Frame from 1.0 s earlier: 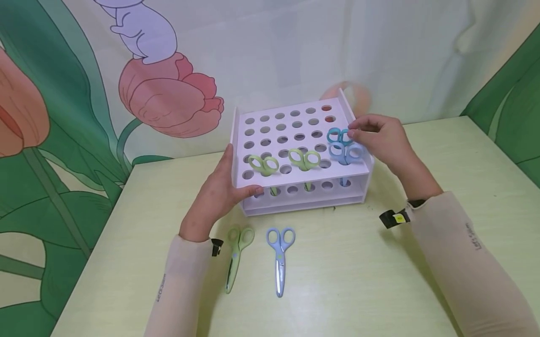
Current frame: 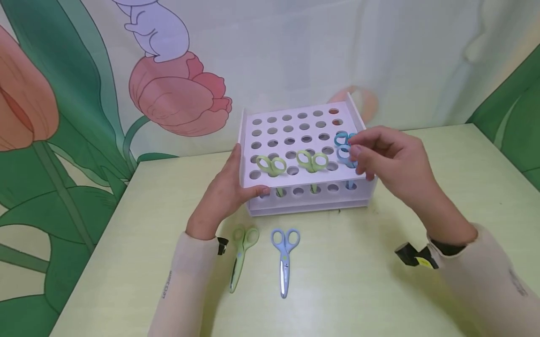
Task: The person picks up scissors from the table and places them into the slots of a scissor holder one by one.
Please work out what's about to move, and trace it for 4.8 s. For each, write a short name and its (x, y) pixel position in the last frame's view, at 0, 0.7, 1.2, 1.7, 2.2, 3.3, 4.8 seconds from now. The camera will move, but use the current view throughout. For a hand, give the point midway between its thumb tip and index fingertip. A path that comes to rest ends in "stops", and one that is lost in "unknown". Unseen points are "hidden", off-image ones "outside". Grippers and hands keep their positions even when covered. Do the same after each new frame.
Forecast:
light blue scissors: (285, 256) (285, 256) (285, 256) (284, 256) (282, 256) (301, 207) (310, 138)
right hand: (344, 151) (307, 206) (294, 226) (289, 232) (296, 241) (302, 184) (312, 131)

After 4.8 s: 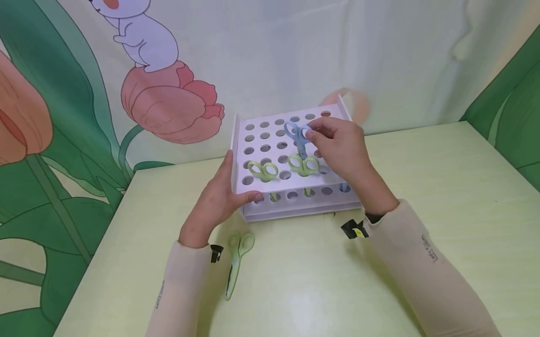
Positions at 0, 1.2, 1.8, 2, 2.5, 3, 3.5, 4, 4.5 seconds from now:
light green scissors: (236, 260) (236, 260) (236, 260) (236, 260) (236, 260) (236, 260) (237, 259) (252, 246) (248, 240)
left hand: (249, 170) (249, 170) (251, 170) (248, 169) (240, 179) (237, 220) (239, 237) (242, 237) (240, 227)
right hand: (303, 135) (312, 133) (340, 148) (338, 152) stops

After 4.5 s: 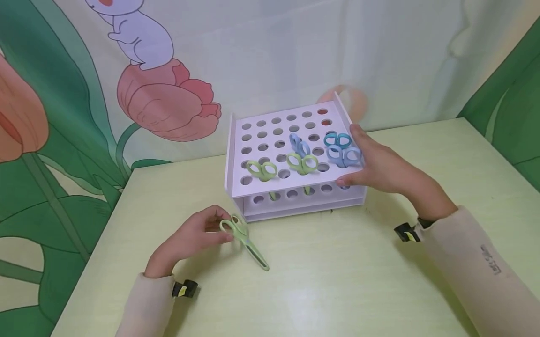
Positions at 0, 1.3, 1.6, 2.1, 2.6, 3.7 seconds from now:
light green scissors: (244, 239) (238, 161) (234, 130) (258, 149) (261, 157) (261, 160)
left hand: (236, 225) (224, 153) (220, 128) (249, 141) (253, 153) (244, 164)
right hand: (337, 153) (338, 153) (338, 153) (338, 153) (338, 153) (345, 165)

